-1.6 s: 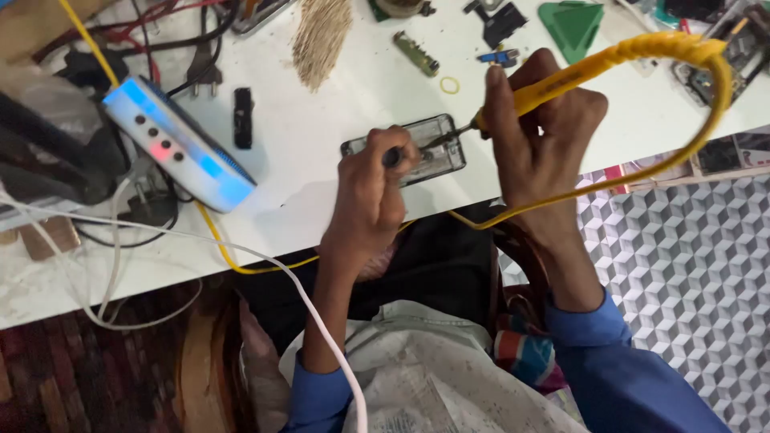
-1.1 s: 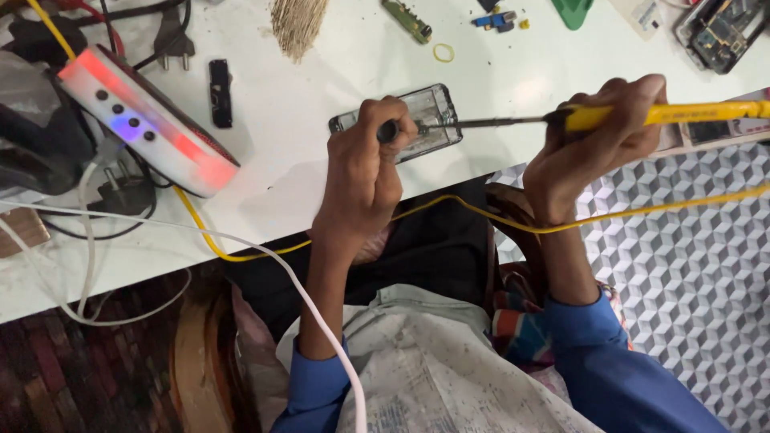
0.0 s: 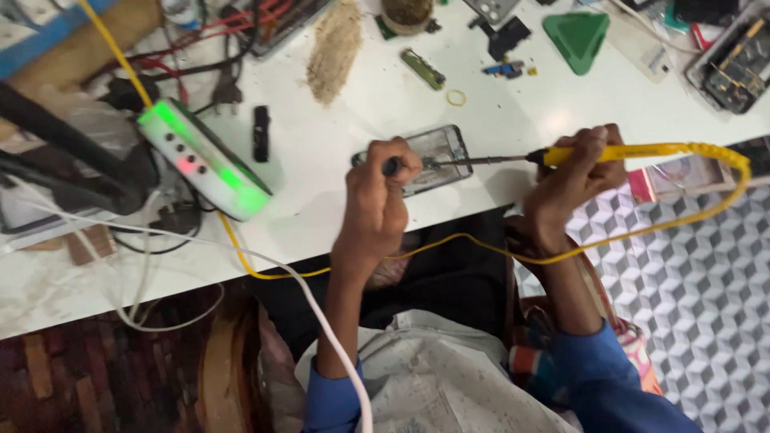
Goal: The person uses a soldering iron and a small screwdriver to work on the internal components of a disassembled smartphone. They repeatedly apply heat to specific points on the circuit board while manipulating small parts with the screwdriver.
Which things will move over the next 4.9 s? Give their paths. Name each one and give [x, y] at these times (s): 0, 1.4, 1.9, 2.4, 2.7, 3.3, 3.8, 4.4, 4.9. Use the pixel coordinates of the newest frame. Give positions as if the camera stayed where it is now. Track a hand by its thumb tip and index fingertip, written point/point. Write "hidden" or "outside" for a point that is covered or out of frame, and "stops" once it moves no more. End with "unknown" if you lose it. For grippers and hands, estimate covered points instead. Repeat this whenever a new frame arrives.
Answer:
yellow soldering iron: [577, 154] [516, 34] [501, 35] [512, 42] [566, 50] [573, 138] [570, 144] [569, 139] [574, 137]
small black and green screwdriver: [393, 166] [390, 161] [388, 162] [375, 172] [388, 164] [383, 163] [369, 180] [384, 165] [382, 163]
left hand: [396, 157]/[404, 156] [393, 167]/[399, 161] [390, 171]/[397, 163] [389, 166]/[391, 165] [398, 168]/[401, 166] [392, 160]/[396, 156] [381, 174]/[381, 171] [392, 160]/[400, 157] [392, 159]/[398, 153]
right hand: [611, 124]/[572, 149] [512, 31]/[507, 12] [488, 40]/[488, 25] [506, 49]/[502, 27] [599, 23]/[568, 43] [614, 117]/[574, 133] [606, 123]/[571, 139] [606, 116]/[570, 133] [610, 116]/[573, 131]

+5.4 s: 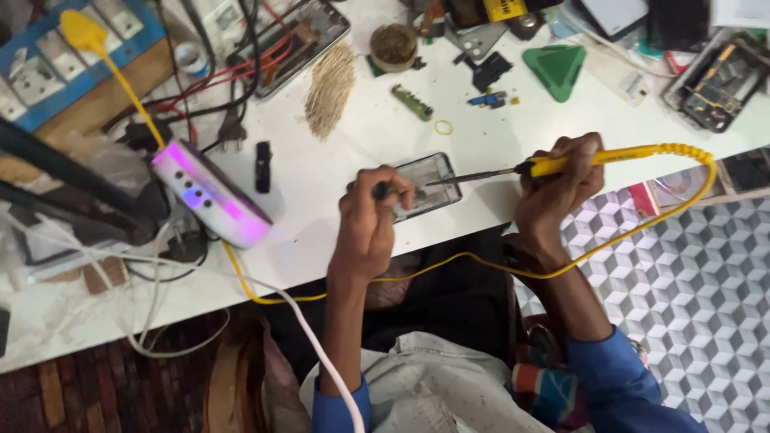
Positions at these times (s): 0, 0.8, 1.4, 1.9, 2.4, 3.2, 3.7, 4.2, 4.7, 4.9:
yellow soldering iron: [561, 164] [550, 169] [549, 164] [547, 164] [550, 168] [558, 159] [549, 164] [549, 167] [533, 190] [502, 205]
small black and green screwdriver: [384, 191] [391, 194] [396, 194] [400, 194] [405, 194] [398, 190] [391, 195] [391, 197] stops
left hand: [391, 186]/[398, 182] [399, 190]/[406, 181] [396, 198]/[405, 180] [404, 195]/[410, 183] [404, 201]/[413, 182] [402, 197]/[406, 181] [402, 190]/[405, 181] [398, 196]/[403, 183] stops
right hand: [596, 143]/[564, 159] [579, 153]/[550, 165] [581, 145]/[550, 159] [579, 147]/[551, 157] [577, 145]/[553, 159] [592, 139]/[562, 154] [581, 143]/[550, 157] [574, 148]/[554, 159] [537, 168]/[524, 181] [481, 187]/[491, 198]

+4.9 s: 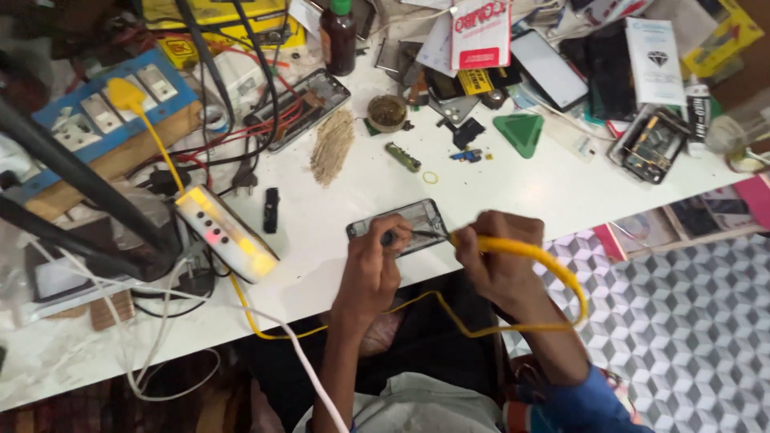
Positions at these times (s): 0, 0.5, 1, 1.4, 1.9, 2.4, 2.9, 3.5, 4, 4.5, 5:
yellow soldering iron: [484, 243] [487, 217] [493, 219] [493, 227] [505, 222] [505, 168] [463, 125] [551, 172] [528, 210] [524, 215] [521, 222]
small black and green screwdriver: [390, 238] [394, 237] [390, 234] [386, 236] [378, 237] [368, 242] [378, 235] [367, 240] [369, 243] stops
left hand: [389, 241]/[401, 222] [393, 242]/[406, 218] [390, 241]/[403, 220] [383, 245]/[396, 222] [380, 244]/[391, 222] [368, 248]/[379, 228] [384, 233]/[388, 227] [373, 233]/[379, 227] [377, 239]/[383, 229] [379, 244]/[385, 229] [384, 236]/[384, 228]
right hand: [465, 227]/[473, 237] [468, 217]/[472, 215] [475, 207]/[479, 213] [476, 214]/[480, 219] [501, 211]/[498, 218] [505, 166]/[504, 154] [458, 124]/[452, 114] [578, 167]/[546, 169] [551, 190]/[529, 204] [546, 195]/[524, 211] [542, 206]/[526, 213]

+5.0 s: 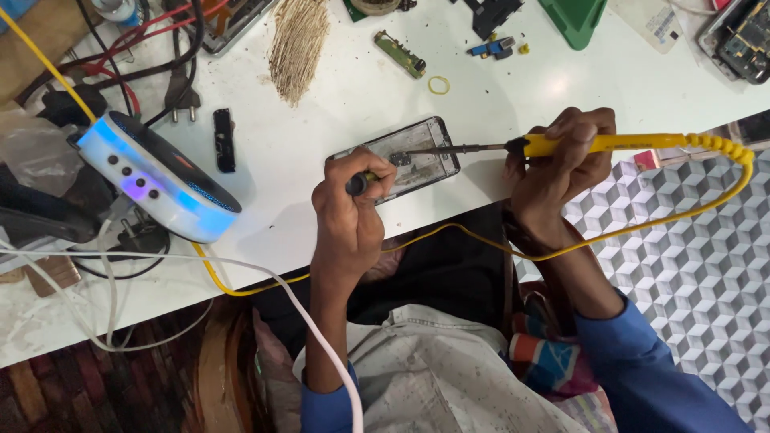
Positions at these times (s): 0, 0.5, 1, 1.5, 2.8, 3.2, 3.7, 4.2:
yellow soldering iron: [557, 144] [550, 139] [549, 150] [525, 131] [572, 47] [498, 3] [483, 12] [583, 127]
small black and green screwdriver: [361, 183] [355, 175] [359, 177] [378, 174] [382, 177] [386, 174] [383, 178] [361, 175]
left hand: [374, 174]/[375, 162] [365, 174]/[369, 153] [374, 167]/[374, 155] [389, 170]/[391, 157] [383, 177]/[390, 164] [386, 181]/[390, 165] [387, 179]/[393, 165] [379, 171]/[377, 161]
right hand: [591, 124]/[565, 132] [578, 123]/[552, 130] [571, 124]/[549, 133] [489, 108]/[507, 124] [567, 39]/[567, 27] [486, 6]/outside [473, 15]/outside [606, 104]/[586, 121]

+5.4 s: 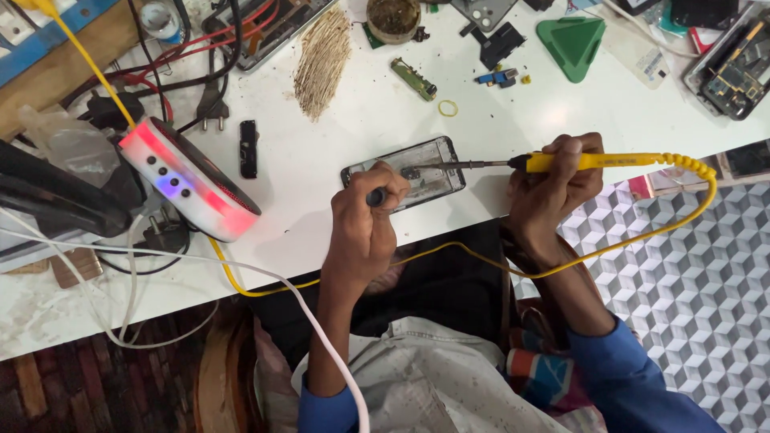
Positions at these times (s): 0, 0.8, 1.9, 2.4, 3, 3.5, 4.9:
yellow soldering iron: [559, 161] [553, 164] [540, 165] [547, 164] [513, 142] [511, 160] [569, 146]
small black and green screwdriver: [378, 196] [376, 200] [372, 190] [393, 189] [410, 192] [402, 189] [373, 197]
left hand: [391, 185]/[390, 183] [393, 192]/[389, 184] [385, 180]/[382, 180] [400, 191]/[400, 180] [406, 198]/[417, 182] [399, 199]/[407, 181] [388, 186]/[388, 181]
right hand: [582, 144]/[556, 156] [575, 151]/[550, 156] [552, 143]/[530, 155] [558, 141]/[536, 156] [485, 136]/[489, 141] [478, 141]/[487, 167] [593, 125]/[563, 139]

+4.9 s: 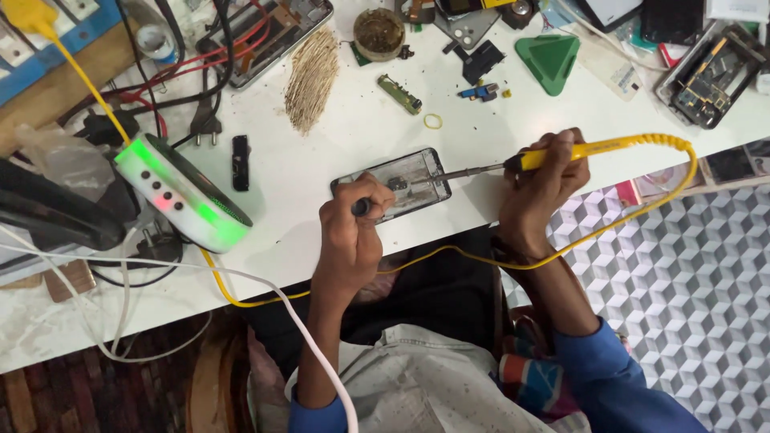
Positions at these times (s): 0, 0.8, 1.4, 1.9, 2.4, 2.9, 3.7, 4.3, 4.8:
yellow soldering iron: [551, 155] [540, 153] [543, 182] [545, 196] [552, 175] [540, 177] [505, 188] [495, 181] [494, 184]
small black and green screwdriver: [362, 207] [366, 208] [374, 210] [382, 211] [370, 211] [368, 210] [391, 233] [352, 183] [323, 177]
left hand: [376, 197]/[376, 191] [381, 195]/[381, 193] [392, 204]/[391, 194] [388, 214]/[399, 196] [385, 203]/[391, 196] [380, 199]/[382, 195] [385, 231]/[418, 216] [350, 227]/[364, 199] [426, 306]/[442, 260]
right hand: [572, 135]/[545, 149] [558, 127]/[533, 148] [556, 157]/[539, 172] [561, 175]/[543, 186] [577, 151]/[556, 166] [559, 154]/[536, 171] [480, 162]/[484, 173] [466, 168]/[464, 151] [470, 167]/[465, 153]

